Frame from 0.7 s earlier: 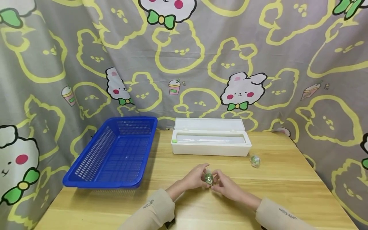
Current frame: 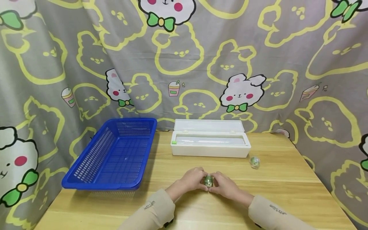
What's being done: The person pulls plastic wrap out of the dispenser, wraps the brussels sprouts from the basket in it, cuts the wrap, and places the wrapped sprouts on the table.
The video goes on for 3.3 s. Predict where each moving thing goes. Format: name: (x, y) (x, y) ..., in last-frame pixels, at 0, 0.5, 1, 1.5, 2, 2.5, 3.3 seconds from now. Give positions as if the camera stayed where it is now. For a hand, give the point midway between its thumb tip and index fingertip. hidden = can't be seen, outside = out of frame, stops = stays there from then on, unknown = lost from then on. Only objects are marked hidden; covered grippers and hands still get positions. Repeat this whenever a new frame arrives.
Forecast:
left hand: (209, 186) (207, 187) (209, 186) (207, 185) (207, 187) (208, 185) (199, 181)

